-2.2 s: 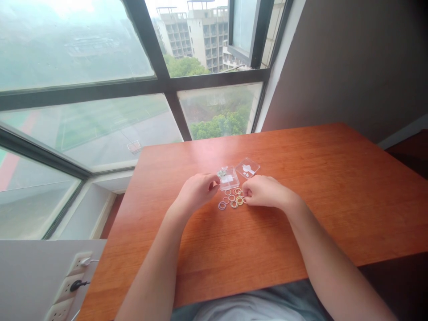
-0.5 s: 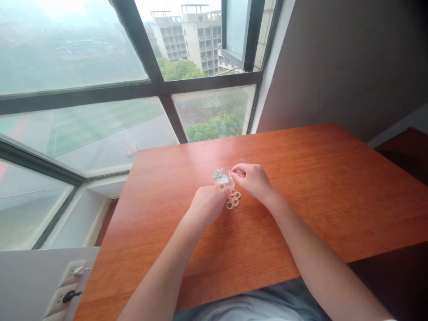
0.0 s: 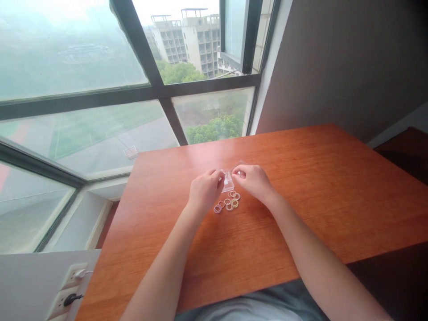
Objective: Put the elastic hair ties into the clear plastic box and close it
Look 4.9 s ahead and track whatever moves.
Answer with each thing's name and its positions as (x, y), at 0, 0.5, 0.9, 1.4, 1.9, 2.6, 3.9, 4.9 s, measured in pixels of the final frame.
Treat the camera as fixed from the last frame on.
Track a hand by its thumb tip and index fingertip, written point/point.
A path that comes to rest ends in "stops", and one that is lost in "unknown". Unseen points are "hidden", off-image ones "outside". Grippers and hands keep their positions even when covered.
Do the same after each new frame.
pale green hair tie: (227, 202) (227, 202) (228, 200) (225, 187) hidden hidden hidden hidden
pale green hair tie: (229, 207) (229, 207) (229, 207) (229, 207) (229, 207) (231, 206) (215, 176) hidden
left hand: (221, 179)/(222, 181) (213, 176)/(214, 177) (211, 180)/(215, 182) (213, 183)/(214, 184) (218, 185)/(216, 188) (227, 203)/(227, 208) (213, 178)/(216, 178) (214, 180)/(217, 180)
right hand: (235, 175)/(233, 176) (233, 190)/(229, 192) (233, 206)/(230, 208) (232, 190)/(227, 192) (231, 176)/(228, 174) (233, 175)/(229, 175) (242, 194)/(240, 196) (237, 194)/(239, 196)

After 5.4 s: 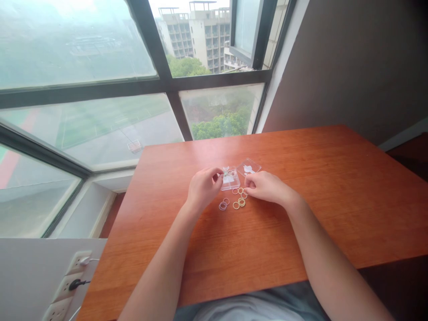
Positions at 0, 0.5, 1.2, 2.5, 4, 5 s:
yellow hair tie: (244, 195) (244, 195) (244, 194) (236, 182) hidden hidden
left hand: (220, 177)/(223, 177) (220, 176)/(223, 177) (219, 179)/(221, 178) (220, 195)/(225, 198) (222, 192)/(224, 196) (223, 188)/(224, 191)
right hand: (249, 188)/(249, 191) (243, 172)/(242, 173) (250, 188)/(247, 191) (238, 174)/(236, 174) (240, 191)/(239, 191) (239, 173)/(239, 173)

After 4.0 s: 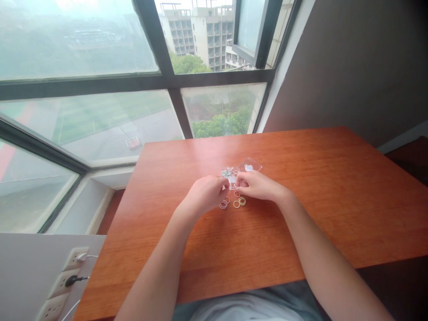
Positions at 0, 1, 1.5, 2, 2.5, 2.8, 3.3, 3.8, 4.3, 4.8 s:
yellow hair tie: (237, 204) (237, 204) (237, 203) (231, 188) (225, 181) hidden hidden hidden hidden hidden
yellow hair tie: (242, 190) (242, 190) (242, 190) (242, 190) (242, 190) (242, 190) (242, 189) (228, 181) hidden hidden
left hand: (223, 190)/(225, 195) (224, 186)/(224, 189) (234, 204)/(231, 212) (227, 193)/(229, 196) (221, 182)/(222, 183) (220, 183)/(221, 186) (220, 185)/(221, 188) (218, 181)/(217, 186) (223, 191)/(226, 194) (236, 200)/(237, 203)
right hand: (240, 190)/(239, 190) (240, 172)/(240, 172) (245, 171)/(244, 173) (249, 178)/(247, 181) (249, 192)/(243, 195) (249, 191)/(242, 193) (247, 190)/(245, 195) (233, 182)/(231, 183) (239, 177)/(235, 178) (243, 174)/(239, 175)

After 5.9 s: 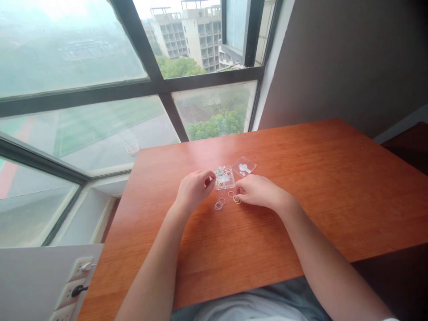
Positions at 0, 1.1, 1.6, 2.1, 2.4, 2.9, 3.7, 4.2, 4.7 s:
yellow hair tie: (235, 198) (223, 181) hidden hidden hidden hidden hidden hidden hidden
yellow hair tie: (237, 201) (237, 201) (237, 201) (242, 201) (225, 184) (219, 182) hidden hidden hidden
pink hair tie: (231, 193) (231, 193) (231, 193) (231, 193) (231, 193) (231, 193) (231, 193) (229, 180) (227, 183)
purple hair tie: (219, 205) (219, 205) (219, 205) (219, 205) (219, 205) (219, 205) (220, 203) (220, 196) (221, 185)
left hand: (212, 181)/(214, 182) (210, 181)/(212, 184) (235, 199)/(235, 202) (239, 202)/(238, 205) (224, 187)/(225, 189) (212, 186)/(215, 189) (216, 202)/(215, 209) (215, 200)/(217, 205) (217, 186)/(218, 187)
right hand: (241, 197)/(241, 199) (226, 177)/(226, 178) (236, 172)/(235, 173) (236, 172)/(235, 173) (237, 172)/(235, 173) (234, 186)/(232, 187) (238, 196)/(236, 200) (234, 180)/(233, 180) (230, 183)/(228, 184)

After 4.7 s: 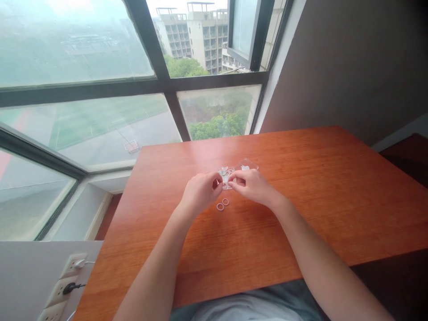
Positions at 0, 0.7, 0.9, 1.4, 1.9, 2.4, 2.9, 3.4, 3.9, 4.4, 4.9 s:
clear plastic lid: (247, 166) (247, 166) (247, 166) (247, 166) (247, 166) (247, 166) (247, 166) (246, 169) (246, 170) (242, 170) (247, 179)
purple hair tie: (220, 207) (220, 207) (221, 206) (224, 187) (228, 176) hidden hidden hidden hidden hidden hidden
pink hair tie: (225, 202) (225, 202) (225, 202) (225, 202) (225, 202) (225, 200) (230, 182) hidden hidden hidden hidden
left hand: (220, 185)/(221, 187) (218, 198)/(219, 198) (217, 204)/(219, 205) (221, 188)/(222, 191) (226, 178)/(227, 180) (210, 176)/(211, 178) (211, 178)/(213, 180) (211, 181)/(218, 170) (224, 190)/(219, 165) (224, 190)/(220, 168) (224, 190)/(220, 169)
right hand: (232, 184)/(230, 185) (237, 177)/(236, 177) (238, 176)/(236, 175) (240, 175)/(239, 177) (239, 185)/(238, 188) (227, 198)/(228, 200) (232, 181)/(232, 182) (251, 169)/(248, 169) (251, 169)/(250, 166) (251, 170)/(249, 167) (253, 169)/(245, 169)

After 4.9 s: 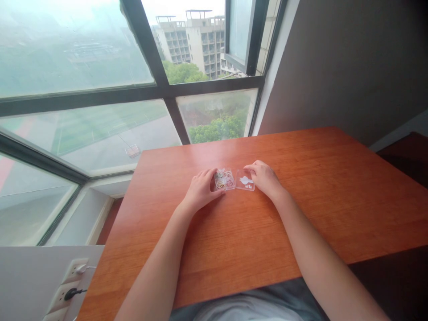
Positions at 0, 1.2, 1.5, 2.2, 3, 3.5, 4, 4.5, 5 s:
clear plastic lid: (245, 180) (225, 175) (228, 175) (227, 180) stops
right hand: (252, 171)/(244, 171) (231, 188)/(227, 181) (232, 182)/(230, 167) (230, 192)/(224, 172) (232, 192)/(222, 175) (232, 192)/(222, 181) (233, 194)/(225, 179) (233, 194)/(224, 176) (236, 194)/(227, 173)

